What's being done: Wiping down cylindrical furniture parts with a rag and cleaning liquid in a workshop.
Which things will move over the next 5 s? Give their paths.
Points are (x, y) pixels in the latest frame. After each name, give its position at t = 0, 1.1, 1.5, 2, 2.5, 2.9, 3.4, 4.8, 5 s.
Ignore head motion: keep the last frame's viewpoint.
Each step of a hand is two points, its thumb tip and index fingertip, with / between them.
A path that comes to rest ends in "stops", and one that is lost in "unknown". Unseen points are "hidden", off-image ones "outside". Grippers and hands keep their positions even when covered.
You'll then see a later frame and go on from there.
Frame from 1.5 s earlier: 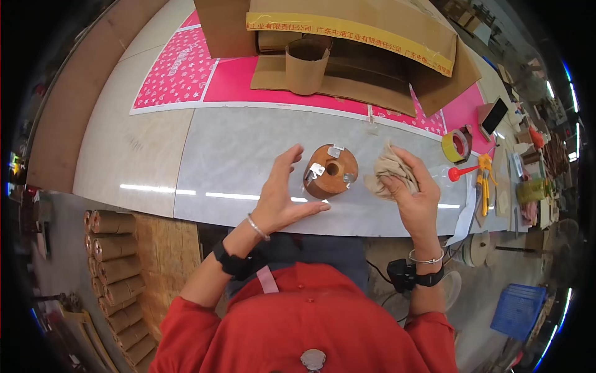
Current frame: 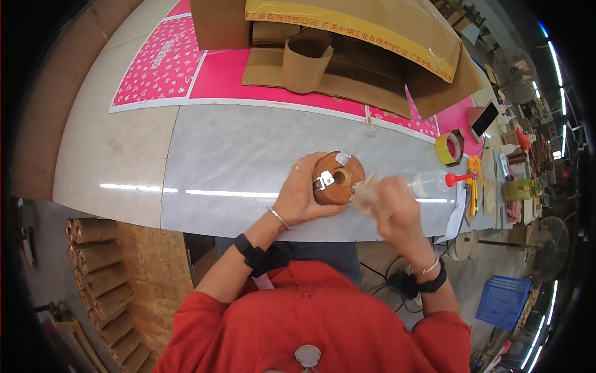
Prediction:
beige rag: (367, 195) (355, 181) (349, 171) (339, 184) (379, 201) (346, 174) (387, 178) (363, 198) (362, 196)
left hand: (341, 206)/(328, 154) (341, 206)/(326, 156) (341, 205)/(326, 156) (342, 205)/(328, 154) (338, 203)/(326, 152) (336, 206)/(322, 154) (338, 207)/(320, 154) (330, 181)/(330, 154) (333, 181)/(328, 155)
right hand: (373, 200)/(372, 187) (358, 187)/(358, 178) (351, 168)/(349, 159) (345, 197)/(340, 185) (384, 213)/(381, 203) (349, 161)/(349, 145) (383, 172)/(387, 168) (366, 192)/(372, 185) (366, 190)/(372, 183)

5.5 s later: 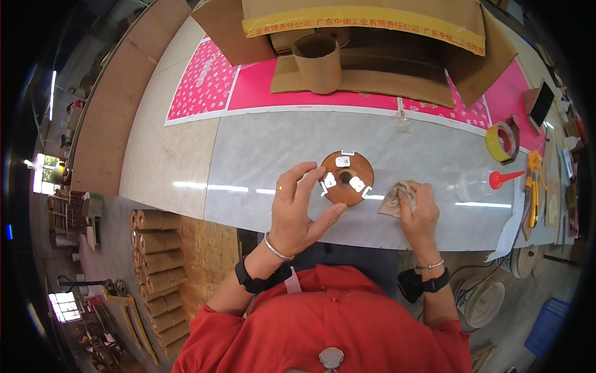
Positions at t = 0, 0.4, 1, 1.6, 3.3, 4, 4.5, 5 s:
brown wooden cylinder with metal brackets: (346, 178) (347, 178) (350, 169) (340, 191) (338, 173) (330, 163) (331, 165) (345, 176)
beige rag: (397, 199) (374, 197) (326, 192) (317, 165) (420, 187) (358, 143) (337, 169) (361, 145)
left hand: (339, 201)/(323, 169) (345, 209)/(335, 168) (357, 207)/(339, 159) (360, 206)/(345, 161) (343, 214)/(311, 166) (338, 201)/(313, 164) (338, 202)/(306, 162) (346, 213)/(322, 168)

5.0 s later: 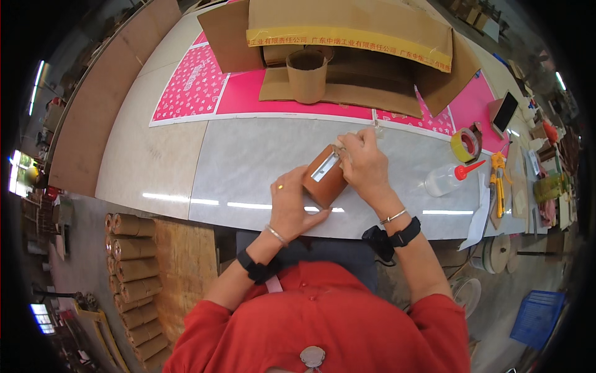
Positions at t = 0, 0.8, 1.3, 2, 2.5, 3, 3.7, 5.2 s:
brown wooden cylinder with metal brackets: (327, 175) (332, 184) (347, 178) (336, 181) (351, 177) (339, 196) (339, 188) (348, 208)
beige rag: (342, 147) (353, 149) (321, 184) (331, 176) (322, 180) (359, 168) (340, 182) (371, 168)
left hand: (327, 210)/(306, 168) (328, 213)/(311, 176) (329, 217)/(317, 178) (330, 211)/(316, 172) (334, 215)/(316, 177) (332, 222)/(320, 181) (336, 222)/(319, 180) (340, 235)/(328, 192)
right hand: (343, 149)/(343, 141) (346, 167)/(344, 155) (324, 189)/(321, 184) (334, 181)/(333, 175) (323, 180)/(327, 176) (361, 171)/(360, 167) (343, 186)/(345, 182) (364, 181)/(368, 176)

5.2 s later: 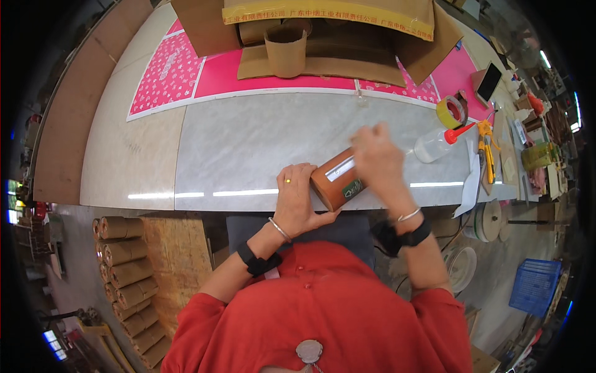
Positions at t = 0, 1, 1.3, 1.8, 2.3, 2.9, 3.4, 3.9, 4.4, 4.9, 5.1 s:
brown wooden cylinder with metal brackets: (339, 179) (315, 152) (310, 163) (326, 154) (325, 153) (329, 151) (327, 152) (327, 151) (300, 155) (346, 153) (352, 158)
beige rag: (359, 137) (323, 134) (298, 125) (326, 123) (335, 130) (385, 150) (348, 140) (346, 121) (387, 129) (398, 130) (398, 130)
left hand: (334, 209)/(317, 164) (334, 175)/(311, 130) (333, 178)/(317, 134) (338, 177)/(313, 129) (337, 177)/(315, 132) (338, 174)/(316, 130) (336, 176)/(316, 131) (338, 176)/(317, 132) (314, 182)/(289, 133) (334, 167)/(332, 99) (299, 75)/(293, 39)
right hand: (353, 150)/(357, 145) (318, 133)/(322, 126) (303, 140)/(304, 132) (319, 130)/(320, 123) (326, 133)/(325, 123) (375, 141)/(377, 136) (337, 136)/(336, 123) (341, 115)/(346, 106) (374, 135)/(389, 114) (378, 153)/(351, 147) (383, 160)/(359, 152)

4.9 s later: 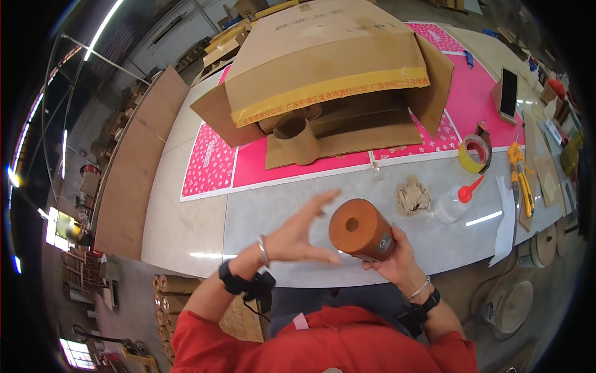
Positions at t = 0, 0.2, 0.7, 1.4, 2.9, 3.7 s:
brown wooden cylinder with metal brackets: (361, 230) (371, 232) (358, 237) (342, 254) (337, 257) (305, 241)
cardboard sleeve: (297, 140) (299, 142) (280, 202) (280, 246) (289, 257) (316, 267)
left hand: (337, 253)/(334, 187) (309, 163)/(296, 129) (256, 189)/(260, 194) (253, 242)/(261, 238) (265, 251)/(271, 226) (292, 243)/(292, 217)
right hand: (392, 225)/(367, 223) (401, 229)/(379, 224) (381, 236)/(371, 216) (352, 256)/(354, 228) (343, 264)/(352, 231) (307, 245)/(313, 203)

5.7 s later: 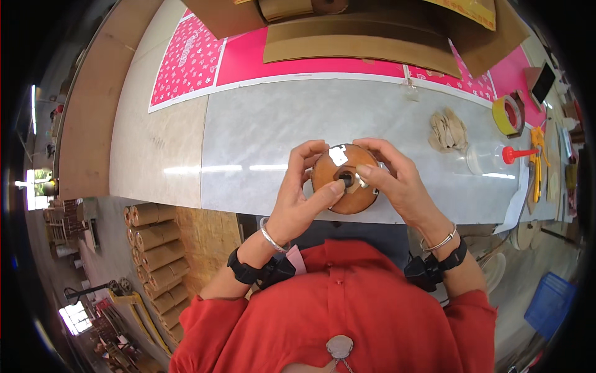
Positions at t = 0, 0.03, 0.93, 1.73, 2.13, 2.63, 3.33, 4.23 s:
brown wooden cylinder with metal brackets: (345, 178) (345, 177) (264, 212) (191, 294) (181, 300) hidden hidden hidden
cardboard sleeve: (345, 211) (346, 210) (268, 207) (193, 294) (184, 299) hidden hidden hidden
brown cylinder wrapped in cardboard: (285, 8) (285, 8) (285, 8) (285, 8) (285, 8) (285, 8) (290, 70) (335, 170)
left hand: (339, 186)/(321, 145) (340, 186)/(323, 146) (300, 219)/(270, 175) (196, 286)/(183, 293) (198, 274)/(182, 277) (196, 280)/(190, 284) (195, 225)/(193, 220) (301, 146)/(304, 173)
right hand: (360, 169)/(354, 146) (360, 169)/(355, 146) (351, 146)/(335, 140) (328, 176)/(328, 165) (334, 163)/(338, 154) (324, 24)/(335, 9) (306, 95)/(310, 42) (350, 171)/(355, 159)

